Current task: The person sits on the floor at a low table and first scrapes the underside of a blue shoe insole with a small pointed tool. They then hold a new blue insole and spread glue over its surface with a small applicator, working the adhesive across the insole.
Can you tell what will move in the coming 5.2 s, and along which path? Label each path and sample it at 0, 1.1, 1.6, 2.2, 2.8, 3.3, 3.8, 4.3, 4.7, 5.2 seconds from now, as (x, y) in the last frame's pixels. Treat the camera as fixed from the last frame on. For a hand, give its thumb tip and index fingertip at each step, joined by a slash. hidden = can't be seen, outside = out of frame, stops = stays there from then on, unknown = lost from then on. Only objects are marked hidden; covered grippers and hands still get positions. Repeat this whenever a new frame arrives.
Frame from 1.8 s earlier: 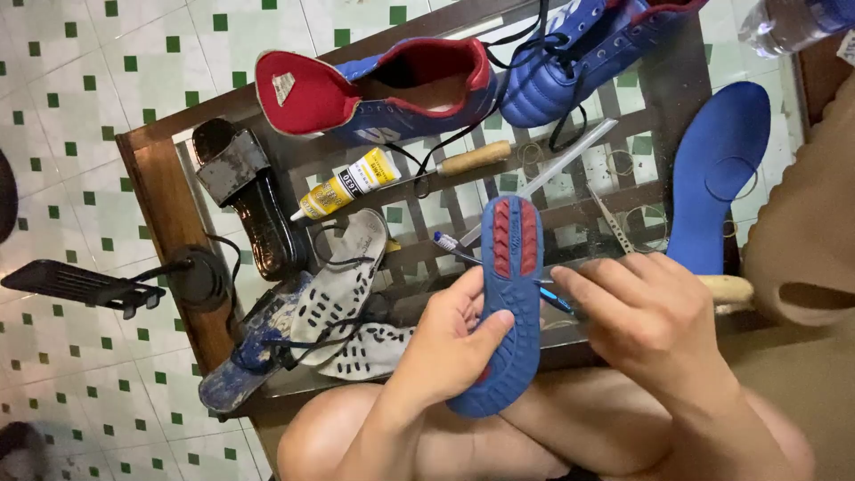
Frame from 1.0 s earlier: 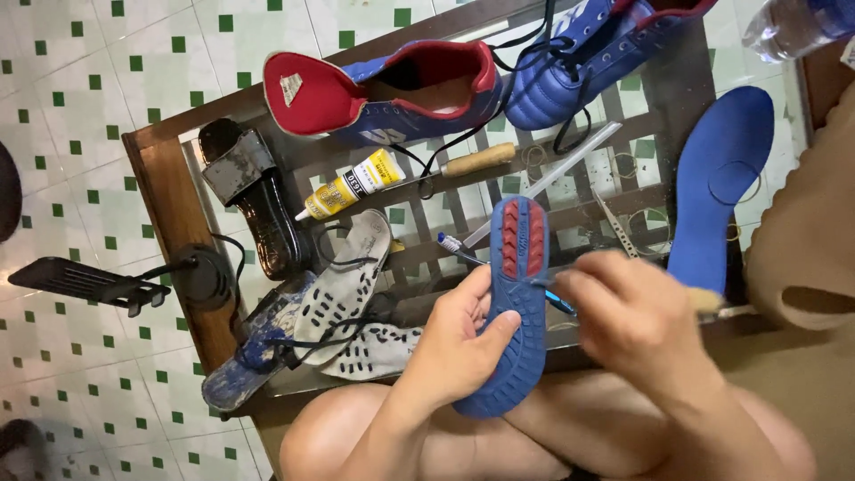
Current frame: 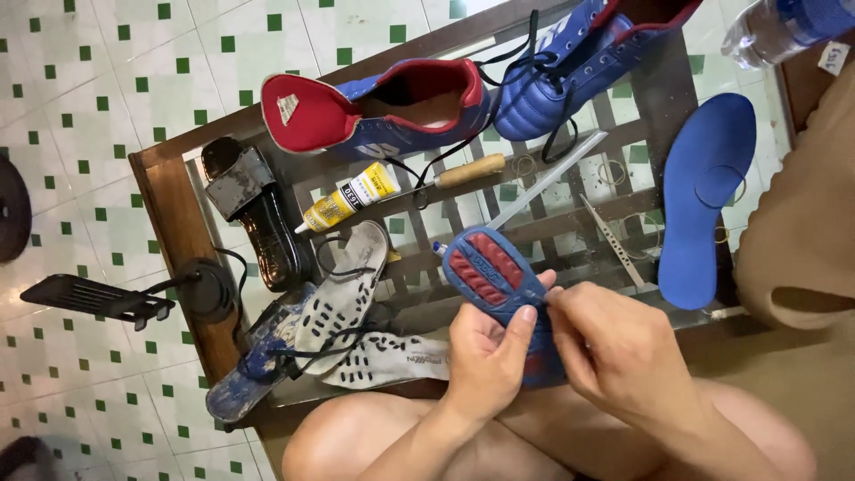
blue shoe sole with red pads: (514, 302) (519, 311) (528, 312) (525, 314) (526, 313) (519, 306) (518, 302) (520, 318) (494, 261) (400, 261)
pointed tool with pale wooden handle: (621, 330) (627, 334) (651, 313) (633, 326) (630, 325) (619, 345) (615, 348) (625, 317) (578, 335) (590, 383)
left hand: (529, 316)/(530, 285) (525, 315)/(530, 290) (527, 318)/(537, 292) (526, 316)/(533, 288) (526, 316)/(534, 285) (525, 314)/(523, 276) (520, 312)/(515, 271) (498, 342)/(510, 290) (525, 380)/(497, 269) (365, 308)/(457, 272)
right hand: (559, 324)/(550, 310) (555, 319)/(548, 299) (589, 280)/(593, 278) (567, 310)/(568, 303) (562, 303)/(566, 299) (555, 317)/(550, 291) (550, 329)/(546, 314) (573, 327)/(557, 328) (602, 306)/(590, 296) (529, 391)/(512, 392)

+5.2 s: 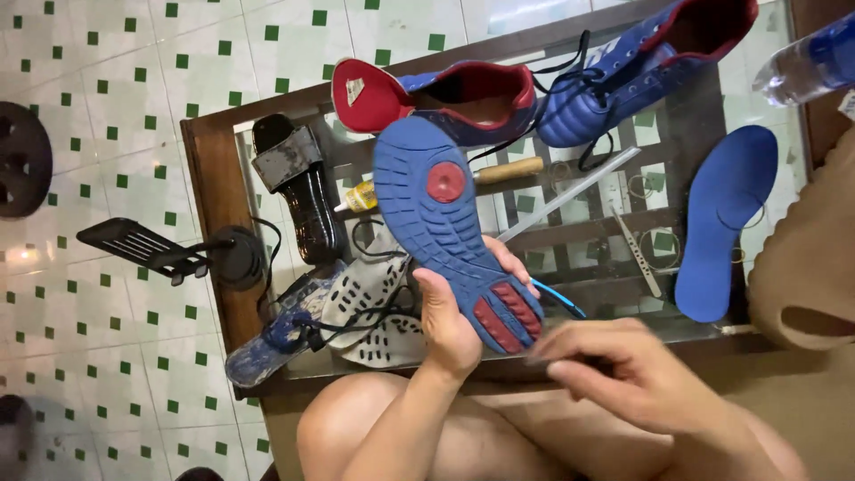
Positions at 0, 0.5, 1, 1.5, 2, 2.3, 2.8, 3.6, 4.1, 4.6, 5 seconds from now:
blue shoe sole with red pads: (449, 238) (483, 240) (489, 244) (492, 246) (489, 254) (482, 253) (479, 259) (480, 269) (487, 283) (491, 248) (494, 254)
pointed tool with pale wooden handle: (615, 367) (596, 355) (621, 338) (640, 322) (686, 319) (649, 330) (648, 327) (640, 337) (625, 335) (645, 328) (642, 345)
left hand: (415, 276)/(497, 254) (470, 303)/(528, 268) (491, 308)/(532, 271) (540, 307)/(546, 254) (544, 298)/(520, 252) (548, 298)/(518, 250) (547, 299)/(540, 257) (550, 297)/(560, 268) (547, 296)/(549, 261) (552, 298)/(538, 253) (550, 305)/(559, 308)
right hand: (555, 372)/(538, 372) (548, 335)/(539, 319) (561, 330)/(552, 305) (582, 301)/(571, 279) (627, 279)/(626, 265) (589, 300)/(588, 278) (591, 293)/(589, 273) (588, 297)/(587, 270) (582, 311)/(580, 269) (598, 312)/(585, 276) (593, 322)/(584, 283)

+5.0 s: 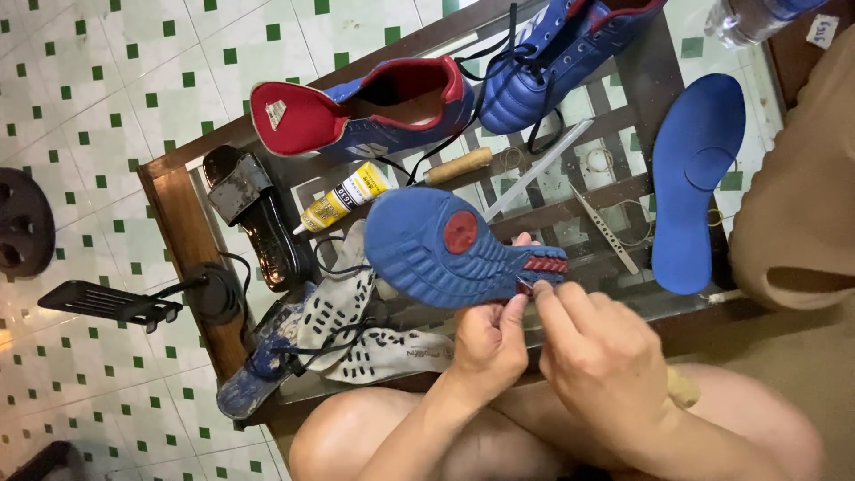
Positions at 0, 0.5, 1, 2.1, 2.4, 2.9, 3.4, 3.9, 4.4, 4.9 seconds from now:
blue shoe sole with red pads: (457, 257) (468, 246) (484, 259) (509, 286) (513, 285) (522, 282) (508, 265) (503, 264) (535, 277) (520, 299)
pointed tool with pale wooden handle: (608, 339) (654, 303) (636, 288) (639, 306) (648, 293) (654, 301) (614, 343) (616, 347) (638, 331) (642, 325)
left hand: (519, 303)/(530, 304) (505, 305)/(491, 248) (487, 348)/(512, 303) (463, 338)/(508, 328) (465, 341)/(527, 301) (469, 339)/(532, 296) (487, 330)/(526, 249) (478, 320)/(520, 256) (507, 367)/(541, 269) (519, 338)/(548, 268)
right hand: (558, 319)/(543, 280) (608, 288)/(588, 256) (614, 318)/(567, 287) (544, 319)/(529, 308) (573, 286)/(553, 281) (604, 288)/(572, 251) (537, 299)/(550, 268) (540, 307)/(544, 284) (583, 300)/(569, 277) (588, 308)/(571, 268)

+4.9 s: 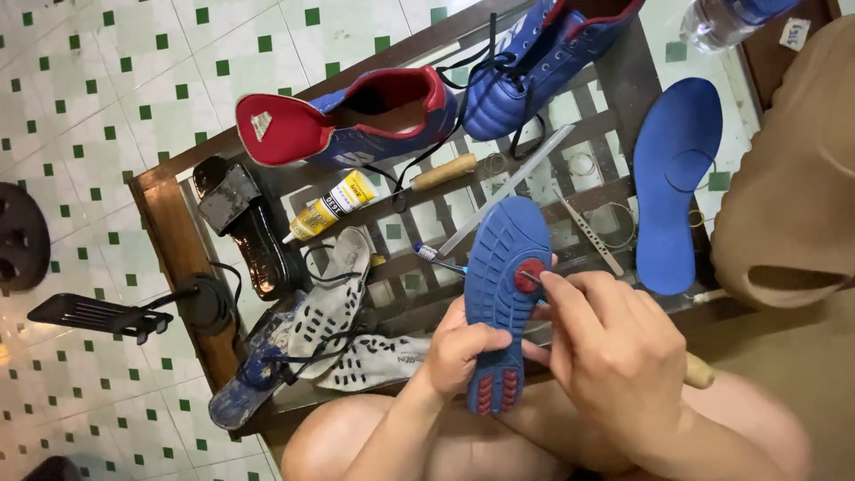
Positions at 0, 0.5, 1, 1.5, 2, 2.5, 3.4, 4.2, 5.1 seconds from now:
blue shoe sole with red pads: (502, 302) (506, 301) (499, 286) (486, 309) (470, 305) (484, 297) (508, 280) (468, 296) (492, 294)
pointed tool with pale wooden handle: (616, 325) (623, 327) (593, 353) (580, 383) (565, 393) (606, 320) (613, 318) (557, 378) (615, 312)
left hand: (501, 340)/(529, 271) (509, 344)/(529, 292) (499, 337)/(513, 306) (457, 296)/(502, 289) (428, 275)/(492, 263) (451, 308)/(505, 262) (493, 320)/(518, 252) (426, 273)/(485, 256) (457, 309)/(510, 280)
right hand: (565, 310)/(547, 271) (562, 310)/(550, 266) (527, 326)/(530, 285) (516, 349)/(509, 322) (505, 356)/(498, 334) (567, 305)/(553, 268) (566, 297)/(555, 257) (501, 342)/(494, 320) (578, 295)/(564, 258)

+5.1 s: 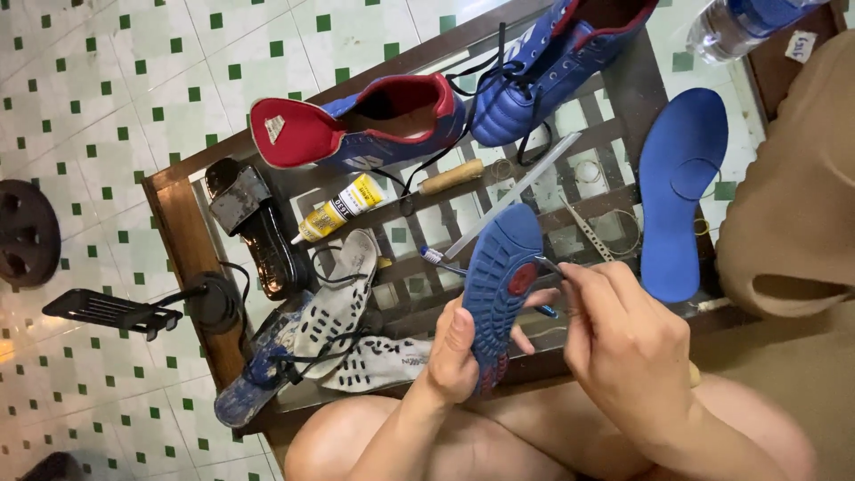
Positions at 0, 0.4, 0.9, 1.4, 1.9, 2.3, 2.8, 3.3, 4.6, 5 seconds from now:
blue shoe sole with red pads: (497, 299) (500, 298) (516, 295) (523, 284) (499, 299) (481, 298) (461, 282) (499, 310) stops
pointed tool with pale wooden handle: (619, 318) (626, 320) (631, 330) (622, 340) (580, 359) (559, 381) (566, 381) (611, 329) (616, 331) (618, 318)
left hand: (463, 313)/(515, 285) (468, 319)/(525, 276) (493, 324)/(537, 278) (513, 318)/(528, 257) (475, 294)/(518, 273) (446, 279)/(496, 257) (416, 256)/(475, 229) (469, 281)/(520, 263) (488, 301)/(520, 243) (483, 295)/(513, 250)
right hand: (582, 301)/(568, 264) (586, 302)/(571, 265) (583, 303)/(578, 260) (572, 309)/(569, 264) (543, 314)/(530, 291) (513, 339)/(504, 320) (511, 358)/(500, 322) (532, 308)/(545, 279) (562, 297)/(561, 263) (567, 305)/(550, 272)

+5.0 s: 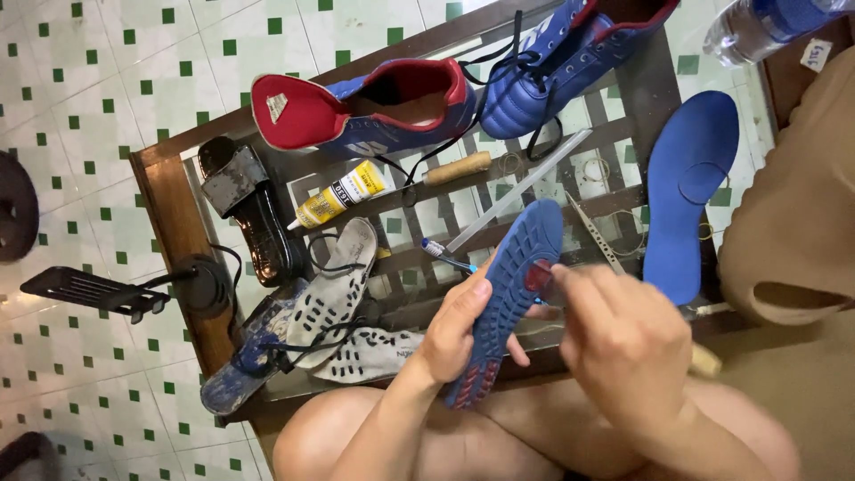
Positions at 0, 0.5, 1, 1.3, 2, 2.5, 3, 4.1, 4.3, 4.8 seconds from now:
blue shoe sole with red pads: (506, 302) (495, 295) (503, 301) (500, 301) (502, 306) (500, 311) (505, 314) (500, 310) (497, 310) (489, 305)
pointed tool with pale wooden handle: (628, 317) (580, 380) (615, 317) (611, 337) (590, 332) (594, 308) (622, 284) (617, 313) (615, 319) (613, 311)
left hand: (488, 287)/(519, 242) (468, 277)/(510, 242) (474, 273)/(521, 254) (471, 271)/(515, 252) (468, 269)/(520, 269) (447, 260)/(530, 256) (473, 265)/(532, 283) (467, 258)/(522, 264) (462, 258)/(520, 260) (451, 252)/(511, 246)
right hand: (575, 301)/(559, 267) (507, 371)/(511, 318) (545, 293)/(556, 253) (558, 312)/(550, 275) (523, 318)/(533, 276) (544, 291)/(539, 257) (521, 298)/(553, 247) (567, 295)/(549, 272) (573, 301)/(555, 265) (577, 288)/(553, 266)

